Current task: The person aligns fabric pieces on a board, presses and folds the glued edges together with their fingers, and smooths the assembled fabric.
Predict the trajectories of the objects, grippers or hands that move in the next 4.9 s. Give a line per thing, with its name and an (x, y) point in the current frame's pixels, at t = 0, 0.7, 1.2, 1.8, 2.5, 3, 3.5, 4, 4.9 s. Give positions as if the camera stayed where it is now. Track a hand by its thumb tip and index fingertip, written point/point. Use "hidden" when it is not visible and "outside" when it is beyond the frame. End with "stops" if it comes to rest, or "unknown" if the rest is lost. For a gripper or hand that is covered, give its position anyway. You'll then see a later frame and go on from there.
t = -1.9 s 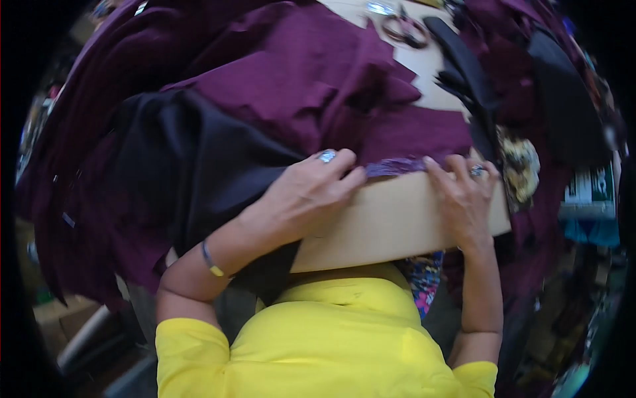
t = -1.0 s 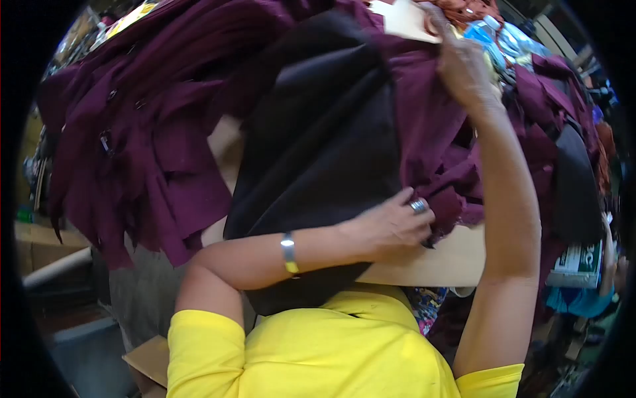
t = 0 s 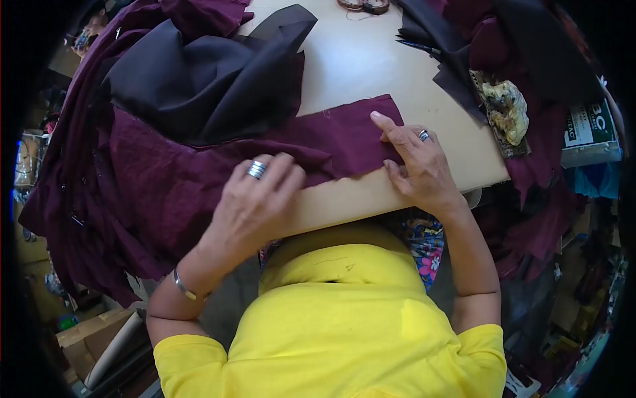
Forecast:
maroon fabric panel with glued seam: (268, 159) (263, 148) (319, 96) (326, 125) (331, 149) (330, 138) (323, 138) (347, 120) (350, 121)
black lining fabric: (204, 80) (204, 80) (215, 46) (263, 54) (246, 49) (237, 44) (249, 41) (264, 36) (263, 47)
left hand: (281, 193)/(299, 169) (191, 134)/(198, 139) (171, 123)/(180, 93) (217, 109)/(230, 99) (289, 140)/(287, 121) (279, 126)/(282, 105) (258, 101)/(269, 90) (336, 148)/(357, 136) (329, 160)/(366, 149)
right hand: (393, 155)/(376, 110) (364, 114)/(333, 70) (402, 41)/(347, 12) (401, 158)/(381, 116) (298, 55)/(303, 20) (312, 61)/(308, 16) (343, 71)/(339, 17) (369, 69)/(378, 31) (412, 128)/(414, 87)

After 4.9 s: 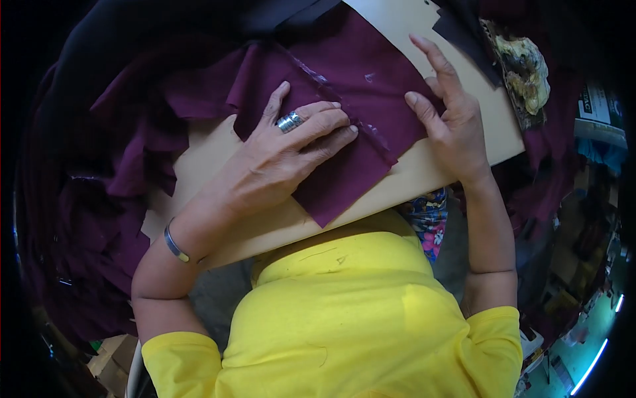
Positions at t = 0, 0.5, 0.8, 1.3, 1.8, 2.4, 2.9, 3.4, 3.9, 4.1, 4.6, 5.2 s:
maroon fabric panel with glued seam: (323, 95) (328, 97) (329, 97) (332, 103) (336, 106) (339, 105) (333, 109) (340, 110) (333, 106) stops
black lining fabric: (179, 25) (179, 25) (179, 25) (179, 25) (179, 25) (179, 25) (179, 25) (179, 25) (179, 25) (179, 25) (179, 25) (184, 13)
left hand: (302, 150)/(350, 131) (313, 156)/(362, 129) (350, 178)/(397, 160) (306, 144)/(338, 112) (305, 140)/(357, 116) (305, 139)/(356, 111) (285, 109)/(317, 75) (285, 116)/(340, 85) (271, 94)/(306, 57) (270, 94)/(311, 61) (268, 82)/(307, 54) (272, 77)/(305, 53)
right hand: (411, 96)/(413, 39) (414, 93)/(406, 48) (414, 93)/(403, 50) (412, 72)/(390, 24) (387, 53)/(360, 3) (380, 56)/(354, 12) (365, 31)/outside (364, 33)/outside (362, 18)/outside (364, 12)/outside (362, 14)/outside (351, 5)/outside

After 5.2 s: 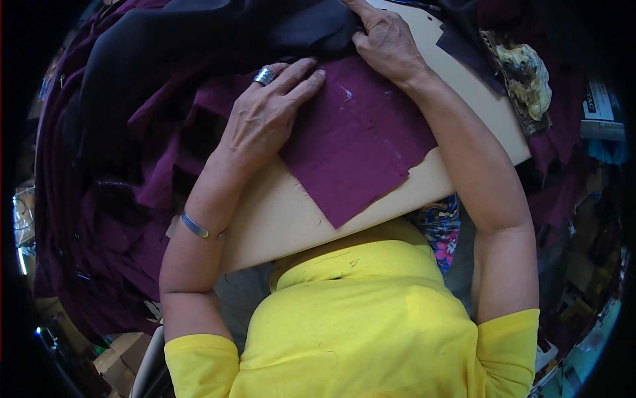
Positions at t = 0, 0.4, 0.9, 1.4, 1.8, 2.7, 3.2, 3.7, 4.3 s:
maroon fabric panel with glued seam: (348, 119) (327, 122) (317, 114) (322, 118) (329, 106) (301, 108) (307, 112) (306, 114) (311, 112)
black lining fabric: (209, 35) (174, 40) (156, 46) (160, 40) (158, 47) (163, 36) (192, 16) (191, 19) (141, 79)
left hand: (292, 96)/(320, 74) (276, 47)/(288, 36) (271, 21)/(263, 22) (272, 30)/(267, 21) (292, 41)/(276, 25) (284, 46)/(274, 19) (272, 38)/(275, 17) (269, 37)/(275, 17) (261, 34)/(271, 21)
right hand: (359, 27)/outside (340, 91)/(305, 73) (331, 93)/(298, 75) (311, 75)/(284, 49) (397, 158)/(356, 133) (333, 194)/(296, 178) (483, 191)/(492, 169) (472, 189)/(482, 158) (524, 151)/(529, 132)

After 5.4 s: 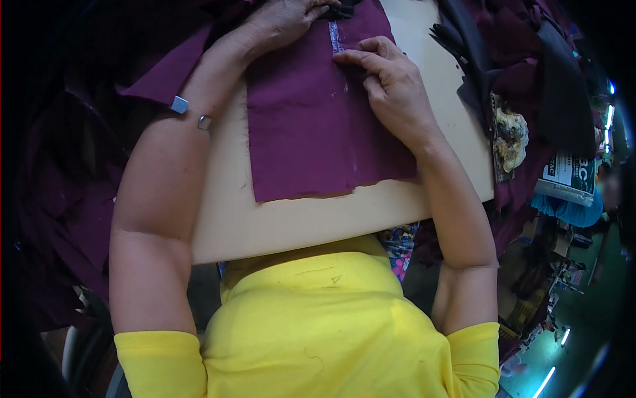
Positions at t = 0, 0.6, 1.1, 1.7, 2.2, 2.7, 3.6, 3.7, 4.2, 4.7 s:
maroon fabric panel with glued seam: (323, 109) (323, 109) (326, 112) (307, 109) (309, 104) (308, 105) (324, 102) (323, 105) (321, 107) (318, 113)
right hand: (367, 74)/(343, 60) (382, 141)/(347, 119) (381, 178)/(355, 152) (462, 221)/(460, 209) (440, 207)/(447, 192) (445, 217)/(447, 206) (357, 30)/(330, 15) (355, 34)/(328, 22) (361, 67)/(335, 57) (363, 86)/(337, 71)

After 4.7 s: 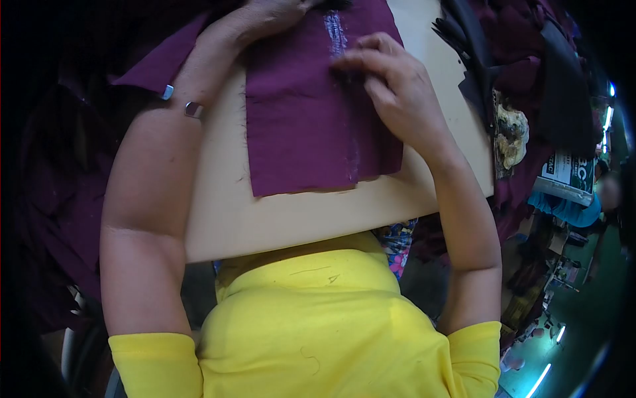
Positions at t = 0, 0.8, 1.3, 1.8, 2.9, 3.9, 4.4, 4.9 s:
maroon fabric panel with glued seam: (318, 104) (320, 108) (326, 106) (314, 95) (353, 121) (292, 78) (357, 80) (419, 64)
black lining fabric: hidden hidden hidden outside hidden (107, 283) (107, 283) (198, 217)
left hand: outside outside outside outside (368, 60)/(395, 61) (321, 133)/(360, 116) (259, 63)/(274, 35) (147, 117)/(156, 112)
right hand: (366, 77)/(339, 62) (365, 154)/(346, 127) (372, 197)/(355, 177) (365, 113)/(343, 89) unknown

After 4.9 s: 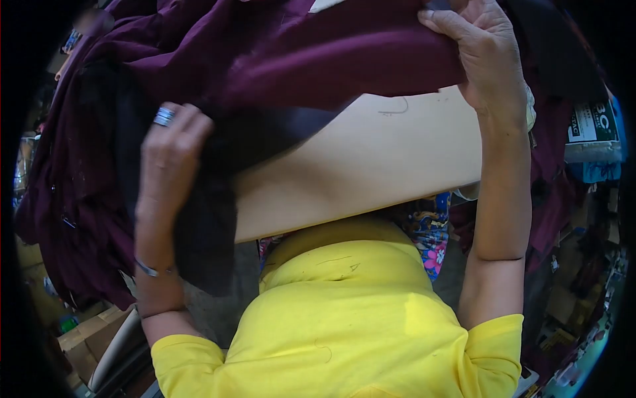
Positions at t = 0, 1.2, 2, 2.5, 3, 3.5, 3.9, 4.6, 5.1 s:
maroon fabric panel with glued seam: (328, 60) (311, 35) (378, 88) (344, 167) (284, 126) (117, 207) (377, 131) (361, 120) (351, 117)
black lining fabric: (214, 169) (176, 159) (176, 159) (195, 187) (209, 196) (38, 231) (239, 108) (216, 76) (220, 57)
left hand: (194, 134)/(199, 130) (329, 83)/(345, 44) (335, 201)/(323, 199) (324, 84)/(338, 67) (157, 131)/(169, 111) (78, 140)/(81, 122) (318, 25)/(331, 18) (313, 101)/(318, 77) (296, 77)/(300, 76)
right hand: (422, 17)/outside outside (332, 99)/(316, 73) (377, 134)/(346, 77) (301, 178)/(255, 146) (135, 153)/(124, 67) (398, 79)/(400, 32) (366, 24)/outside (366, 24)/outside

